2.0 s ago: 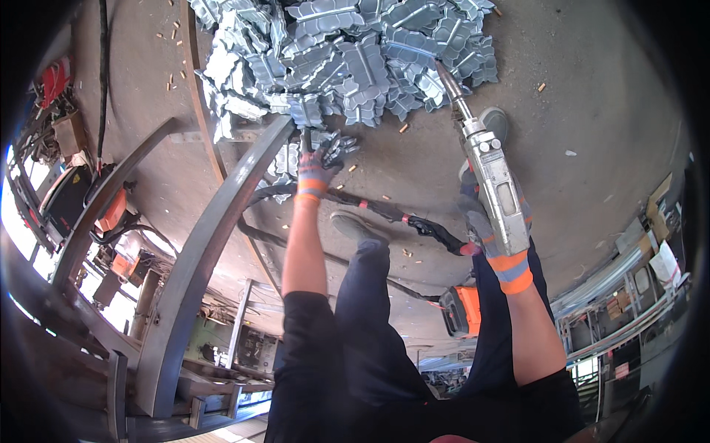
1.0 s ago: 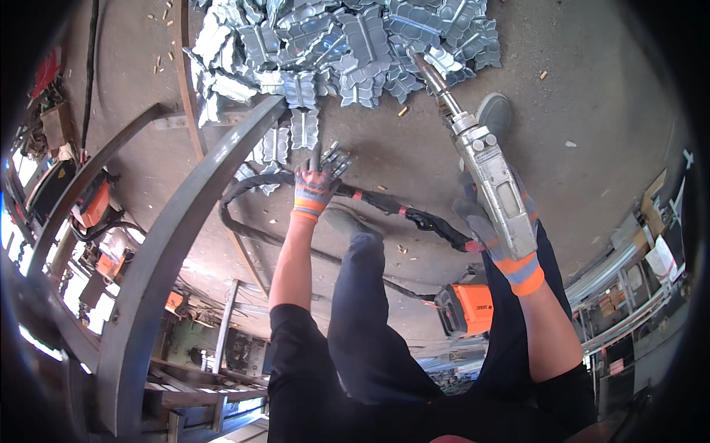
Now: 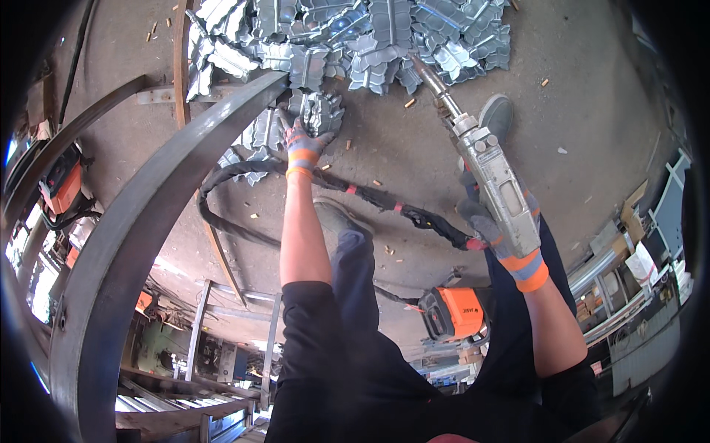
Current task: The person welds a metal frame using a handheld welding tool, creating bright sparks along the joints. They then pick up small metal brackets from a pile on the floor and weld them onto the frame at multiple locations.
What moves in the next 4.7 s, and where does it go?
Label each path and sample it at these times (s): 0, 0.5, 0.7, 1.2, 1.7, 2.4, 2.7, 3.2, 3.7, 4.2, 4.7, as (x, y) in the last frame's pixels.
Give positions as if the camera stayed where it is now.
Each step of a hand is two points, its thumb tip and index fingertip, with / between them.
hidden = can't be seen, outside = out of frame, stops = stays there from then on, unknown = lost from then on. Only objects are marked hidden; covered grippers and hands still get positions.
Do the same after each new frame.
silver handheld welding gun: (493, 175) (491, 173) (483, 166) (586, 155) (669, 133) (678, 186) (648, 133) (563, 137) (566, 125) stops
stack of embossed metal brackets: (321, 114) (352, 114) (352, 113) (380, 393) hidden hidden hidden hidden hidden hidden hidden
left hand: (334, 135)/(296, 118) (352, 143)/(335, 103) (361, 133)/(338, 99) outside/(294, 348) unknown
right hand: (470, 218)/(478, 169) (471, 211)/(479, 165) (468, 212)/(475, 164) (559, 187)/(570, 161) (644, 183)/(651, 139) (641, 239)/(658, 180) (618, 177)/(619, 136) (547, 167)/(556, 139) (556, 154)/(565, 120) stops

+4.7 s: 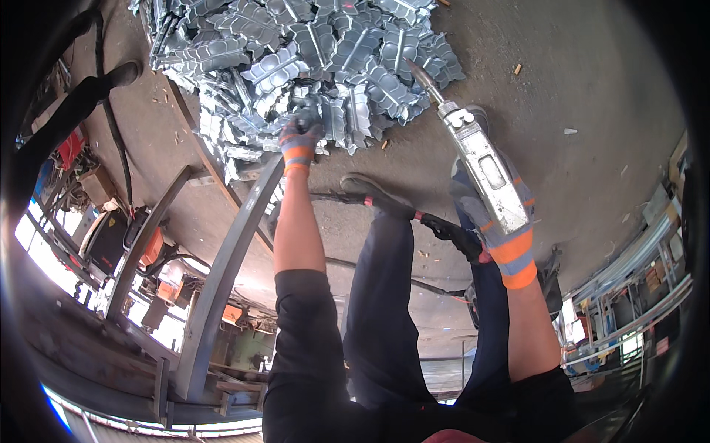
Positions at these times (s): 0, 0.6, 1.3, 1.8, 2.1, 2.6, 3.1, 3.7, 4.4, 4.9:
silver handheld welding gun: (483, 163) (492, 160) (508, 155) (526, 221) (518, 374) outside (350, 440) (335, 429) (377, 422) (361, 426)
leaf-patterned metal bracket: hidden hidden hidden (366, 150) (358, 351) (269, 396) (238, 362) (283, 379) (302, 370) (321, 385)
leaf-patterned metal bracket: hidden hidden hidden hidden hidden (271, 417) (241, 382) (281, 392) (287, 384) (287, 384)
leaf-patterned metal bracket: hidden hidden hidden hidden hidden (271, 414) (238, 375) (269, 385) stops
leaf-patterned metal bracket: hidden hidden hidden hidden hidden (271, 424) (238, 384) stops
left hand: (317, 125)/(299, 120) (334, 137)/(298, 127) (385, 122)/(392, 104) (391, 199)/(379, 171) (370, 369)/(345, 338) (267, 402)/(266, 393) (241, 364)/(242, 360) (281, 382)/(279, 377) (298, 373)/(300, 369) (319, 386)/(317, 384)
right hand: (464, 199)/(478, 156) (473, 199)/(482, 156) (485, 191)/(496, 154) (497, 245)/(519, 217) (472, 383)/(497, 350) outside outside/(346, 428) (336, 428)/(332, 422) (375, 420)/(373, 419) (363, 424)/(357, 426)

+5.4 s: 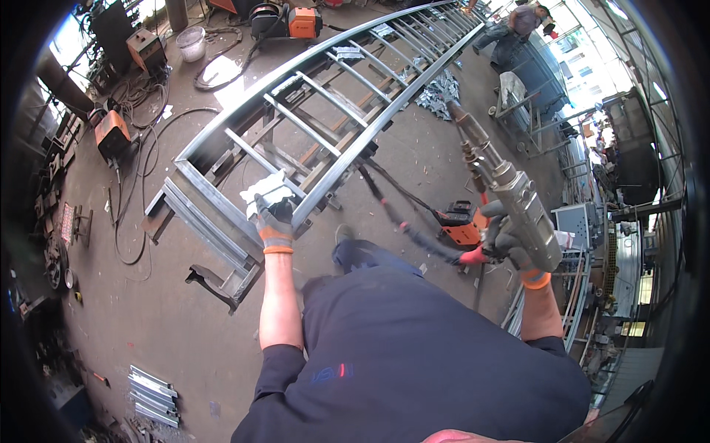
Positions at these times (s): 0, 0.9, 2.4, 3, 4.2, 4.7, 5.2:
silver handheld welding gun: (517, 203) (333, 181) (280, 187) stops
leaf-patterned metal bracket: (267, 194) (241, 185) stops
left hand: (270, 197)/(264, 189) (237, 190)/(244, 187) (251, 184)/(261, 185) (247, 180)/(258, 180) stops
right hand: (497, 243)/(494, 200) (341, 203)/(327, 164) (287, 206)/(279, 188) (285, 203)/(278, 184) (287, 208)/(283, 193) (288, 210)/(283, 194) (284, 208)/(277, 185)

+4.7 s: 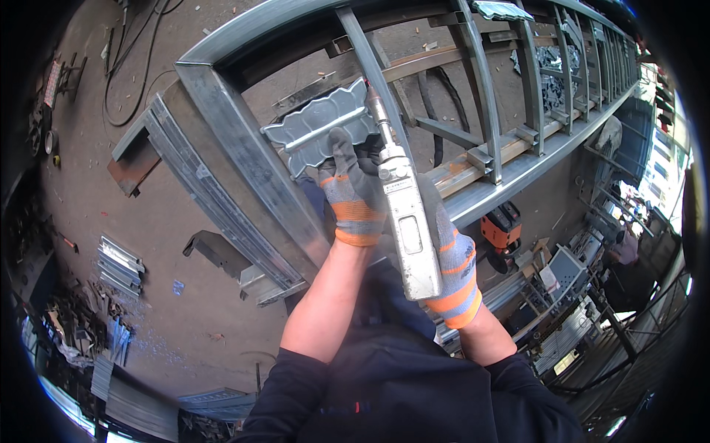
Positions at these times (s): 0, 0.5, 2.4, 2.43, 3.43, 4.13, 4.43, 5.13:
silver handheld welding gun: (405, 213) (401, 210) (406, 253) (404, 251) (359, 227) (349, 238) stops
left hand: (337, 135)/(360, 141) (338, 134)/(364, 140) (333, 140)/(356, 147) (332, 142)/(355, 149) (335, 152)/(356, 148) (337, 157)/(355, 149) stops
right hand: (401, 259)/(404, 220) (397, 254)/(407, 208) (401, 283)/(402, 230) (400, 290)/(399, 231) (374, 279)/(358, 201) (367, 283)/(351, 212) (366, 286)/(350, 213) (371, 278)/(354, 210)

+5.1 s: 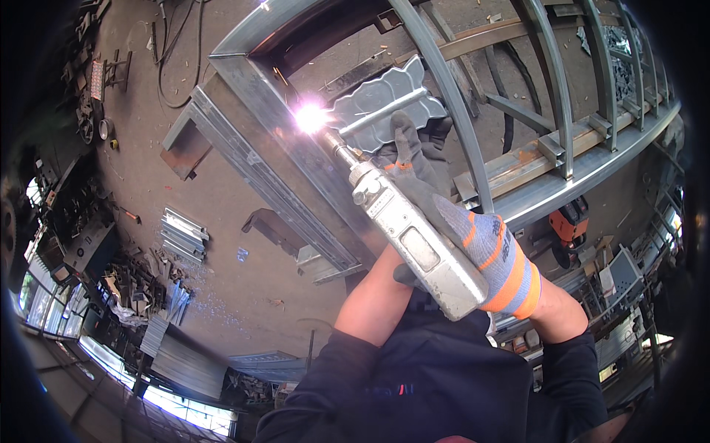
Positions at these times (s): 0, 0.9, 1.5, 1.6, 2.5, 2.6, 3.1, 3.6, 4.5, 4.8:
silver handheld welding gun: (408, 230) (458, 257) (456, 236) (453, 237) (449, 242) (450, 242) (451, 244) stops
left hand: (400, 139)/(414, 123) (405, 159)/(415, 134) (376, 219)/(410, 185) (379, 220)/(410, 189) (382, 224)/(416, 199) (386, 223)/(416, 198) (399, 228)/(417, 200) (398, 228)/(415, 202) (386, 235)/(411, 202) (378, 231)/(413, 194)
right hand: (422, 275)/(411, 202) (467, 305)/(452, 234) (457, 285)/(444, 209) (453, 281)/(440, 209) unknown

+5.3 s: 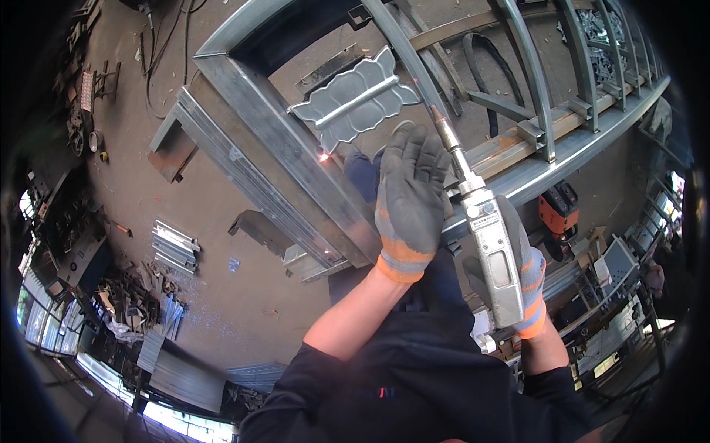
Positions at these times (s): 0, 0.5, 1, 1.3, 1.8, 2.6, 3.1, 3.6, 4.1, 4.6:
silver handheld welding gun: (488, 241) (450, 236) (438, 231) (437, 232) (437, 234) (438, 235) (544, 258) (638, 208) (640, 170) (611, 135)
leaf-patterned metal bracket: hidden hidden hidden hidden hidden hidden outside outside (538, 31) (539, 28)
left hand: (389, 159)/(405, 130) (383, 121)/(414, 107) (413, 164)/(426, 141) (410, 160)/(428, 144) (412, 162)/(431, 150) (411, 168)/(427, 153) (502, 71)/(508, 63) outside (527, 49)/(514, 37) (532, 47)/(523, 38)
right hand: (470, 273)/(481, 217) (438, 270)/(448, 222) (429, 263)/(448, 209) (427, 266)/(443, 211) (425, 267)/(440, 214) (428, 267)/(444, 215) (528, 276)/(559, 231) (621, 223)/(648, 187) (630, 188)/(641, 146) (609, 157)/(608, 116)

